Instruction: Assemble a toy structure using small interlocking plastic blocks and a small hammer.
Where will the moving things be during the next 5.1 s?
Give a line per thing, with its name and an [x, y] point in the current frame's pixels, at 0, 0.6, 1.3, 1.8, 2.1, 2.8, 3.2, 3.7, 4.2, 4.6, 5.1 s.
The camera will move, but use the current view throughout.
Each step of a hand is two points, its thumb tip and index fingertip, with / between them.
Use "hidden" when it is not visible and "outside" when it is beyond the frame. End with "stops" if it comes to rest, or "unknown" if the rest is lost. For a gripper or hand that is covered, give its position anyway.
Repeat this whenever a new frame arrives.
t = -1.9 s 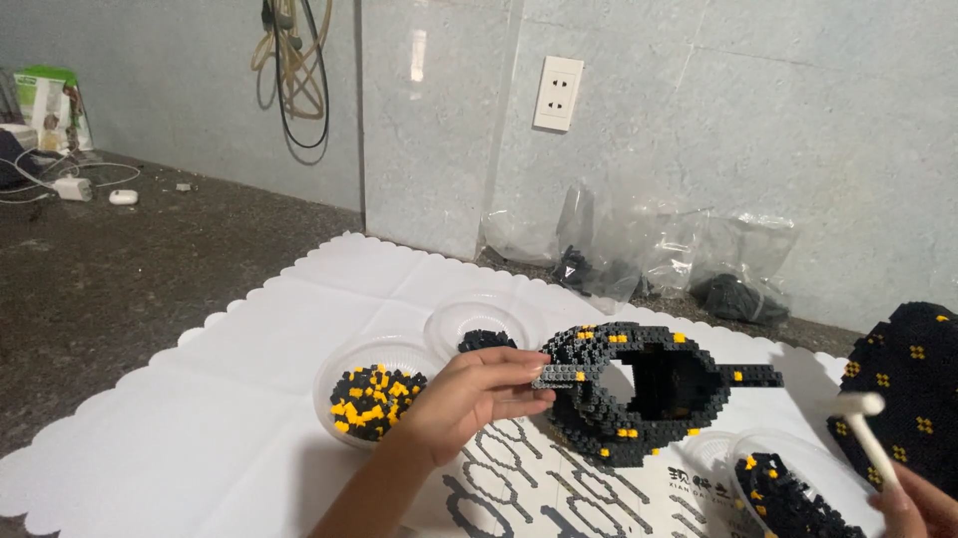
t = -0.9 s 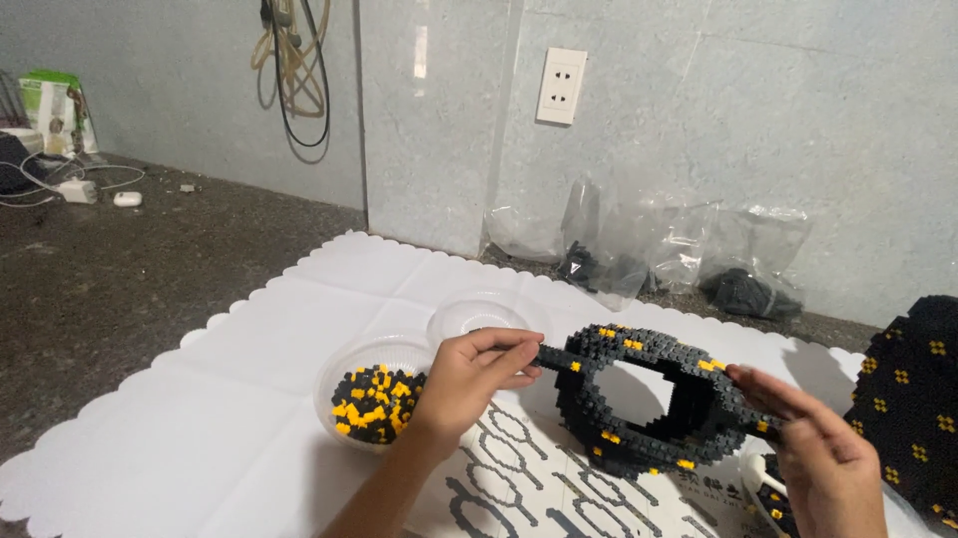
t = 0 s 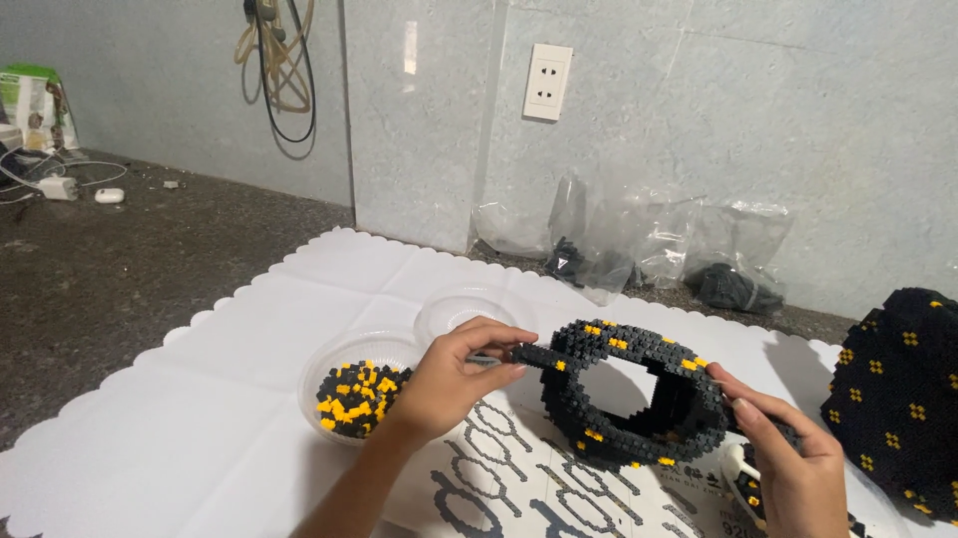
clear bowl of yellow and black blocks: [362, 387] [362, 387] [362, 387] [362, 387] [362, 387] [380, 393] [361, 390] [344, 404] stops
clear bowl with a few black blocks: [470, 314] [470, 314] [470, 314] [470, 314] [470, 314] [470, 314] [470, 314] [478, 337] [476, 346] stops
left hand: [522, 368]/[536, 339] [532, 375]/[530, 355] [530, 372]/[523, 355] [525, 371]/[526, 354] [487, 338]/[493, 333] [358, 381]/[398, 370] [472, 394]/[488, 351] [475, 414]/[470, 411] [484, 405]/[480, 389] [469, 361]/[481, 358] [496, 342]/[516, 317]

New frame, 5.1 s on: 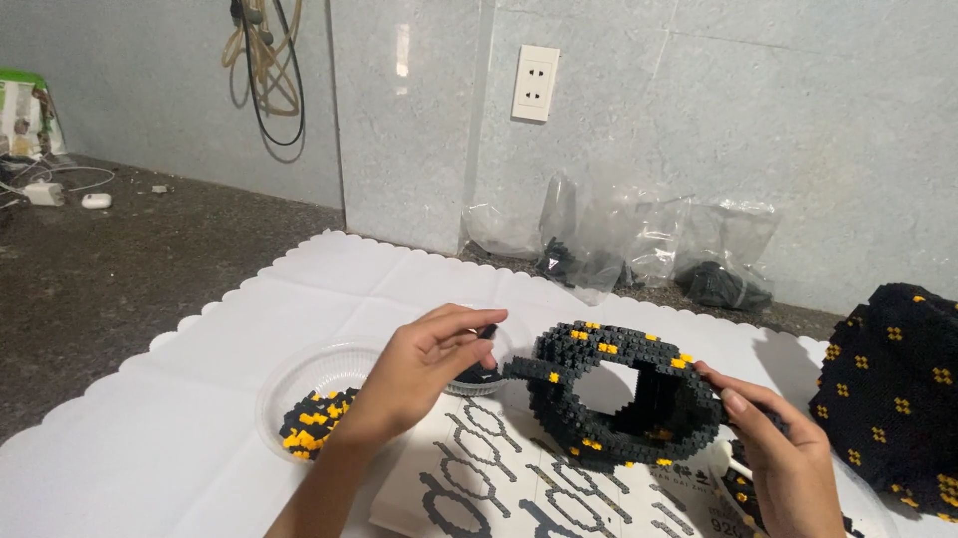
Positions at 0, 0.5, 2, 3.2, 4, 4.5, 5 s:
small black block piece: [488, 332] [521, 358] [533, 369] stops
left hand: [486, 342]/[506, 317] [520, 370]/[541, 345] [524, 376]/[534, 365] [527, 399]/[542, 363] [521, 372]/[532, 362] stops
right hand: [728, 401]/[709, 379] [726, 391]/[733, 367] [558, 384]/[544, 371] [554, 386]/[544, 375] [546, 397]/[548, 363] [549, 401]/[558, 337] [548, 399]/[557, 337]

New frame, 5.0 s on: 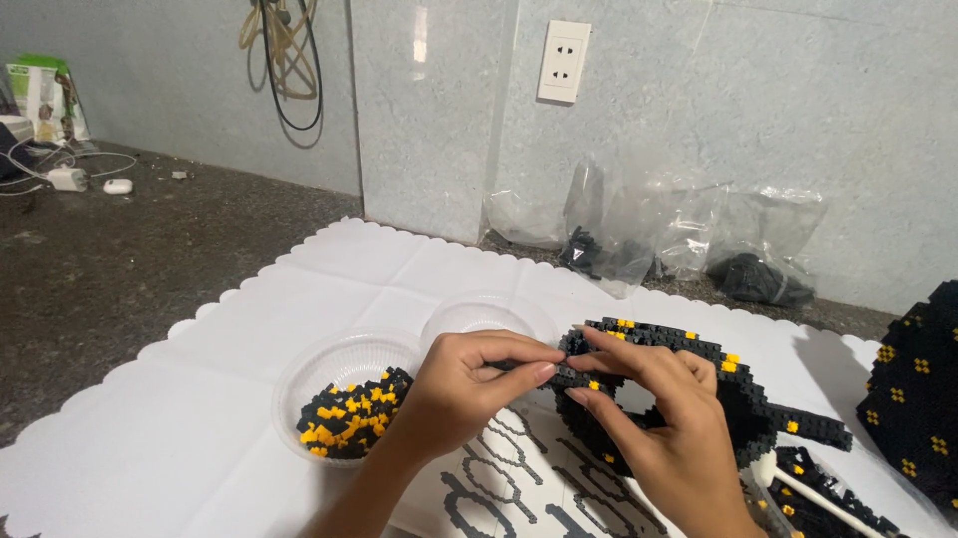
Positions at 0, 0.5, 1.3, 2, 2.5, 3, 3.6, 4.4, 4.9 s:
right hand: [575, 397]/[586, 331] [582, 384]/[581, 342] [595, 386]/[598, 333] [594, 387]/[595, 338] [594, 385]/[591, 342] [594, 386]/[589, 345] [597, 381]/[594, 338] stops

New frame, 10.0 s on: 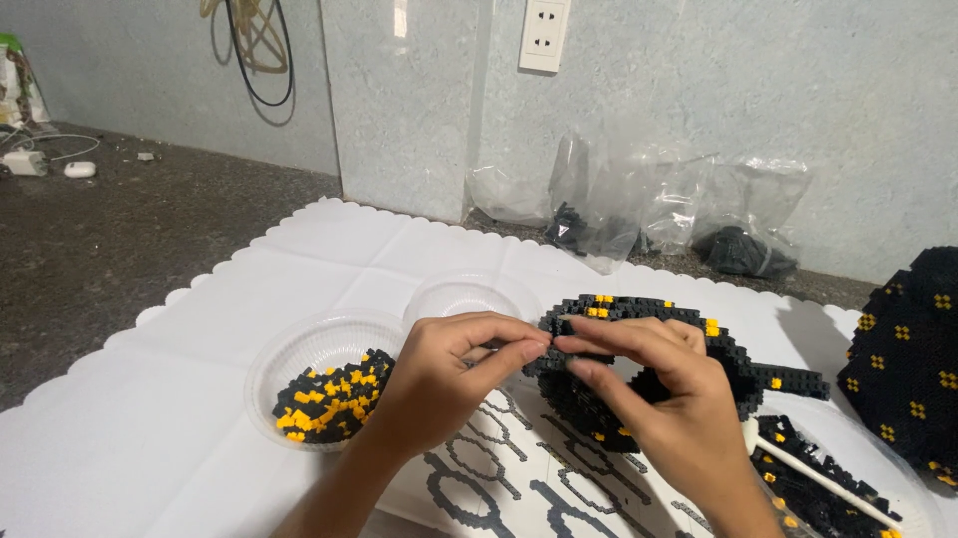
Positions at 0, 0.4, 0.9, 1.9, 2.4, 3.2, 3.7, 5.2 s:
small white hammer: [799, 468] [799, 468] [799, 468] [799, 468] [799, 468] [799, 468] hidden [855, 438]
left hand: [537, 348]/[548, 348] [539, 348]/[551, 348] [543, 352]/[550, 346] [544, 353]/[547, 343] [543, 354]/[546, 343] [546, 358]/[550, 342] [560, 371]/[562, 339] [561, 365]/[562, 340]
right hand: [575, 370]/[571, 324] [567, 379]/[571, 319] [566, 379]/[571, 318] [566, 377]/[567, 320] [564, 374]/[563, 327] [567, 370]/[561, 331] [712, 390]/[708, 346] [852, 439]/[845, 424]

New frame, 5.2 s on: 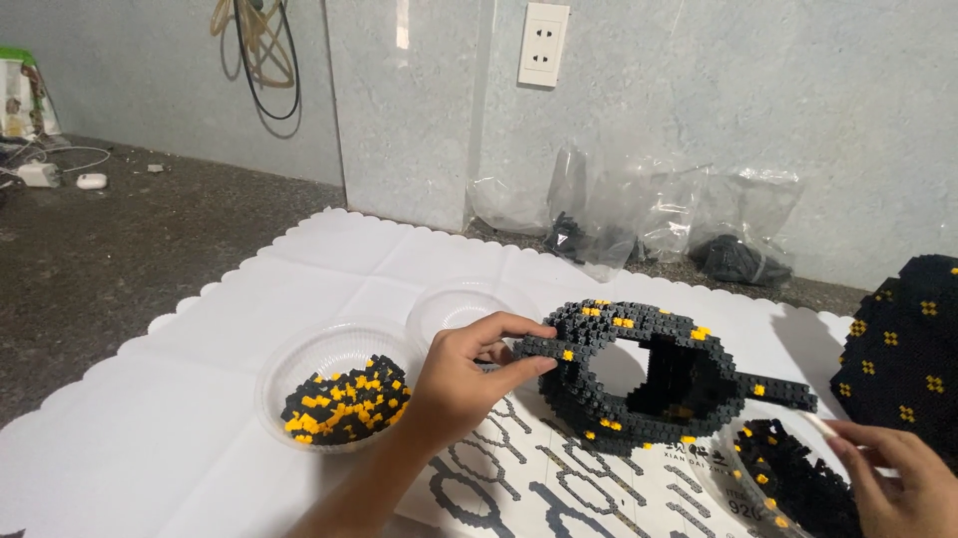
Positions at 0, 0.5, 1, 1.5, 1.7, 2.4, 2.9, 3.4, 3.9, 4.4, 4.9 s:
black and yellow hollow block structure: [641, 377] [640, 375] [629, 370] [626, 377] [624, 376] stops
small white hammer: [838, 439] [866, 412] [892, 387] [617, 292] [623, 305] [618, 333] [609, 343] [611, 331] [607, 334] [623, 321] [606, 331]
left hand: [550, 367]/[551, 343] [551, 370]/[553, 341] [541, 360]/[546, 333] [537, 363]/[544, 334] [535, 366]/[544, 338] [534, 359]/[537, 331] [538, 358]/[538, 328] stops
right hand: [838, 442]/[831, 426] [880, 422]/[872, 411] [875, 404]/[890, 383] [619, 318]/[611, 283] [623, 330]/[617, 303] [626, 350]/[613, 321] [623, 358]/[607, 329] [625, 356]/[610, 327] [622, 359]/[605, 327] [636, 349]/[623, 326] [621, 352]/[609, 325]

